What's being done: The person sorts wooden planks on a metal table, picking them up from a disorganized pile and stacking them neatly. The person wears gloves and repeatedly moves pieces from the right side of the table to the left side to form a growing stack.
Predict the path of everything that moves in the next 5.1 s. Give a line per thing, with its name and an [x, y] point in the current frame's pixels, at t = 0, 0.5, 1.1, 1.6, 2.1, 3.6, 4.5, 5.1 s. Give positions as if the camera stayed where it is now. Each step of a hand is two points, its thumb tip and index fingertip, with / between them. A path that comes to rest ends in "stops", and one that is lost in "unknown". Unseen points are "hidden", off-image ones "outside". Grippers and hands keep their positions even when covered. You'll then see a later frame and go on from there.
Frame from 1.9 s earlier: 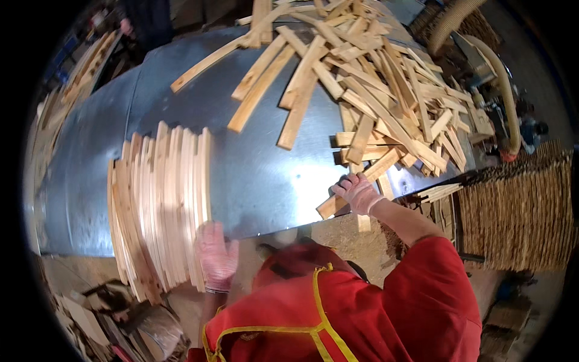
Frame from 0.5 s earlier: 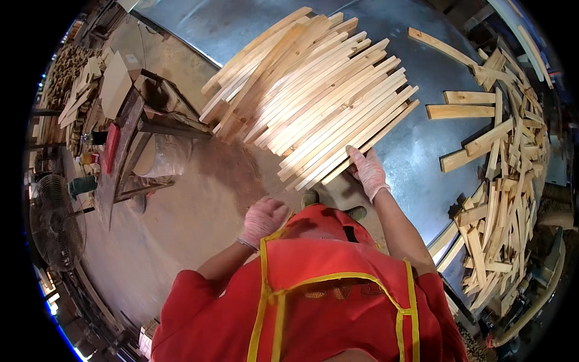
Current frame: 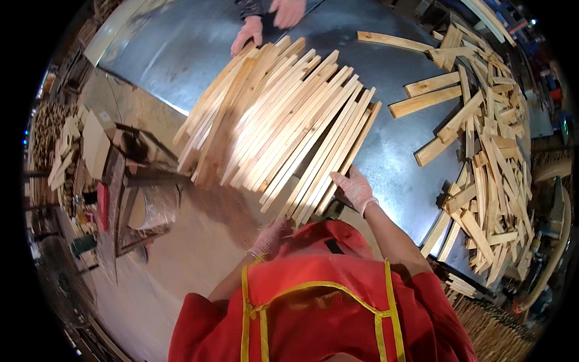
stack of aligned wooden planks: [276, 127] [276, 127] [277, 125] [264, 118] [267, 115] [267, 111] [272, 117] [229, 86]
left hand: [285, 218]/[290, 222] [298, 213]/[296, 221] [315, 178]/[304, 168] [285, 165]/[274, 134] [287, 155]/[273, 133] [266, 150]/[259, 135] [202, 121]/[194, 120] [161, 107]/[152, 99]
right hand: [332, 174]/[342, 165] [330, 177]/[344, 168] [327, 180]/[341, 167] [318, 166]/[327, 164] [273, 166]/[283, 158] [317, 161]/[333, 146] [308, 175]/[311, 174] [238, 131]/[247, 129]

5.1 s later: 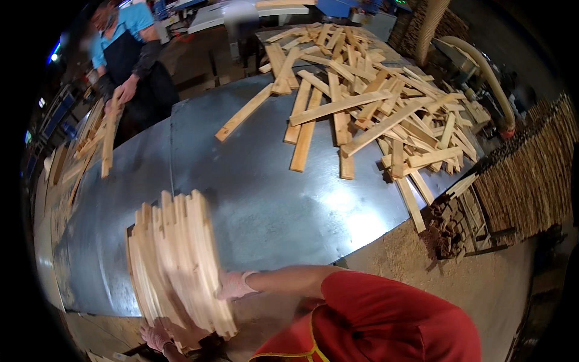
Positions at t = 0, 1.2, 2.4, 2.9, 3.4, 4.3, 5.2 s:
light wooden plank: hidden hidden [388, 147] [356, 180] [220, 262] hidden hidden
wide wooden plank: hidden hidden hidden hidden [268, 233] [266, 180] [304, 29]
long curved wooden plank: [340, 106] [340, 106] [340, 106] [340, 106] [340, 106] [340, 106] [311, 105]
left hand: [155, 324]/[142, 323] [295, 235]/[278, 227] [363, 215]/[356, 198] [335, 239]/[321, 221] [244, 308]/[238, 297] [286, 242]/[265, 231] [272, 251]/[255, 238]
right hand: [224, 295]/[226, 286] [317, 234]/[308, 215] [425, 180]/[424, 173] [364, 177]/[354, 180] [259, 222]/[262, 223] [289, 238]/[279, 233] [318, 126]/[312, 104]

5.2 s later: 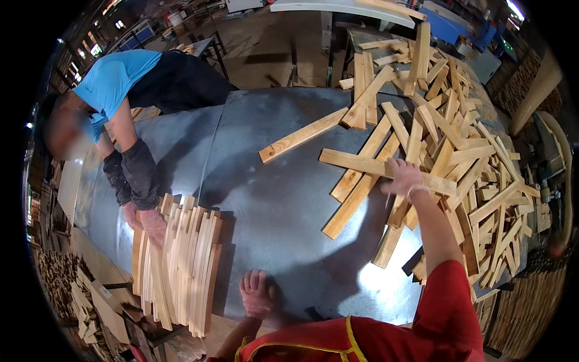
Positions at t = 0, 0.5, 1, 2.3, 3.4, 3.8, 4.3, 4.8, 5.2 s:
stack of aligned wooden planks: [178, 262] [178, 262] [178, 262] [178, 262] [211, 268] stops
long curved wooden plank: [389, 170] [312, 239] [218, 276] [215, 280] hidden hidden hidden hidden hidden
pair of flat wooden planks: [361, 176] [361, 176] [361, 176] [335, 235] hidden hidden hidden hidden hidden
long wooden plank: hidden hidden hidden hidden hidden hidden [452, 255] [281, 277] [243, 278]
left hand: [274, 290]/[264, 274] [275, 287]/[264, 271] [218, 313]/[202, 301] [283, 299]/[287, 277] [205, 324]/[204, 320] [233, 313]/[224, 300] [249, 346]/[241, 339] [241, 339]/[246, 340] [239, 346]/[246, 343]
right hand: [386, 189]/[393, 158] [307, 247]/[307, 241] [234, 287]/[238, 272] [322, 270]/[326, 256] [237, 314]/[239, 284] [427, 233]/[439, 219] [441, 232]/[450, 221] [278, 243]/[283, 237] [240, 309]/[252, 289]

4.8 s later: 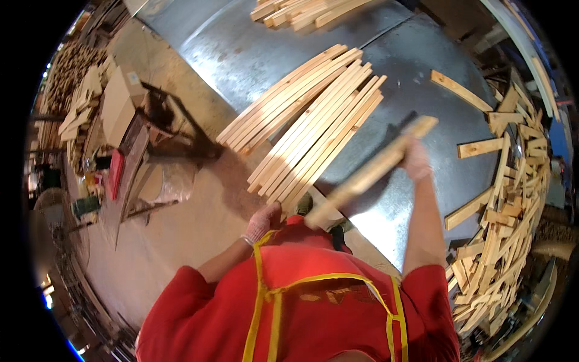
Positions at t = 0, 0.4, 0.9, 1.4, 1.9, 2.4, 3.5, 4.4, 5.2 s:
long wooden plank: [371, 172] [347, 146] [357, 107] [533, 187] hidden hidden hidden hidden hidden
knotted wooden plank: [480, 148] [480, 148] [480, 148] [480, 148] [480, 148] [462, 171] [360, 137] hidden hidden
curved wooden plank: hidden hidden [526, 225] [526, 225] [525, 217] [489, 206] [346, 129] hidden hidden
pale flat wooden plank: hidden hidden [508, 173] [508, 173] [508, 173] [508, 173] [428, 162] hidden hidden
straight wooden plank: hidden hidden hidden hidden hidden hidden [475, 207] [475, 207] [429, 218]
left hand: [276, 207]/[279, 211] [285, 213]/[288, 215] [314, 181]/[320, 165] [383, 217]/[396, 189] [448, 167]/[457, 145] [430, 200]/[433, 191] [325, 189]/[325, 167] [307, 180]/[317, 154] [430, 237]/[431, 228]
right hand: [404, 142]/[400, 142] [324, 173]/[339, 162] [339, 159]/[330, 156] [517, 193]/[510, 187] [494, 245]/[499, 252] [459, 217]/[452, 211] [424, 162]/[429, 159] [477, 261]/[486, 265] [428, 264]/[425, 252]

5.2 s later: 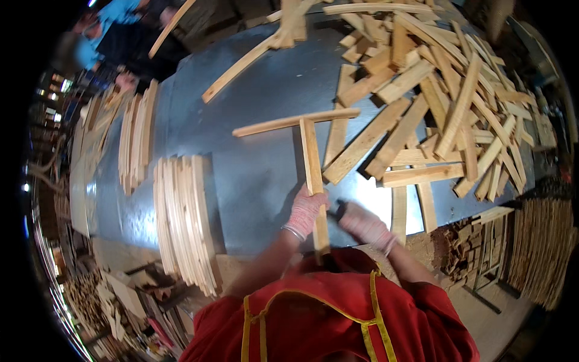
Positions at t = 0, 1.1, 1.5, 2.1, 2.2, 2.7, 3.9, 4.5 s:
straight wooden plank: [314, 181] [239, 196] [236, 194] [223, 204] [229, 199] [281, 157] hidden hidden
bowed wooden plank: [295, 120] [295, 120] [282, 135] [268, 203] [265, 207] [278, 163] hidden hidden
slim wooden plank: hidden hidden hidden hidden hidden hidden [226, 204] [216, 219]
left hand: [324, 196]/[321, 187] [245, 234]/[240, 229] [246, 233]/[242, 230] [230, 244]/[223, 230] [238, 243]/[227, 227] [245, 246]/[240, 233] [232, 229]/[227, 219] [289, 243]/[278, 219]
right hand: [344, 220]/[343, 208] [292, 155]/[290, 131] [290, 152]/[294, 141] [267, 206]/[269, 200] [263, 211]/[264, 206] [279, 167]/[281, 158] [304, 205]/[313, 186] [460, 102]/[477, 101]

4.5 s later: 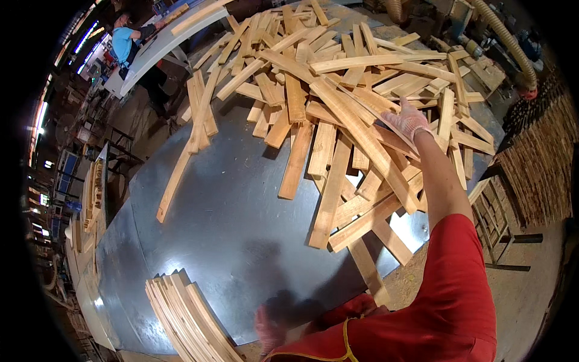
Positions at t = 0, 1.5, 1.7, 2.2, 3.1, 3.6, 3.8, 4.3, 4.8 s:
smooth wooden plank: hidden [215, 317] [217, 315] [203, 315] hidden hidden hidden hidden hidden
bunch of wooden planks: [375, 118] [222, 325] [223, 325] [194, 323] [178, 329] [178, 329] [178, 329] [178, 329] hidden
golden wooden plank: hidden [247, 296] [247, 296] [247, 296] [187, 324] hidden hidden hidden hidden
arched wooden plank: hidden [208, 208] [208, 208] [208, 208] [208, 208] [208, 208] [197, 210] [218, 297] [218, 329]
left hand: [282, 319]/[262, 304] [252, 343]/[238, 334] [251, 348]/[233, 338] [238, 345]/[219, 339] [220, 342]/[209, 330] [237, 345]/[223, 336] [234, 346]/[221, 339] [239, 349]/[226, 342] outside/[259, 354]
right hand: [384, 115]/[403, 99] [241, 334]/[251, 304] [241, 333]/[248, 304] [226, 304]/[218, 283] [233, 350]/[233, 342] [217, 147]/[222, 137] [245, 176]/[239, 151] [243, 286]/[247, 273] [233, 329]/[236, 320]

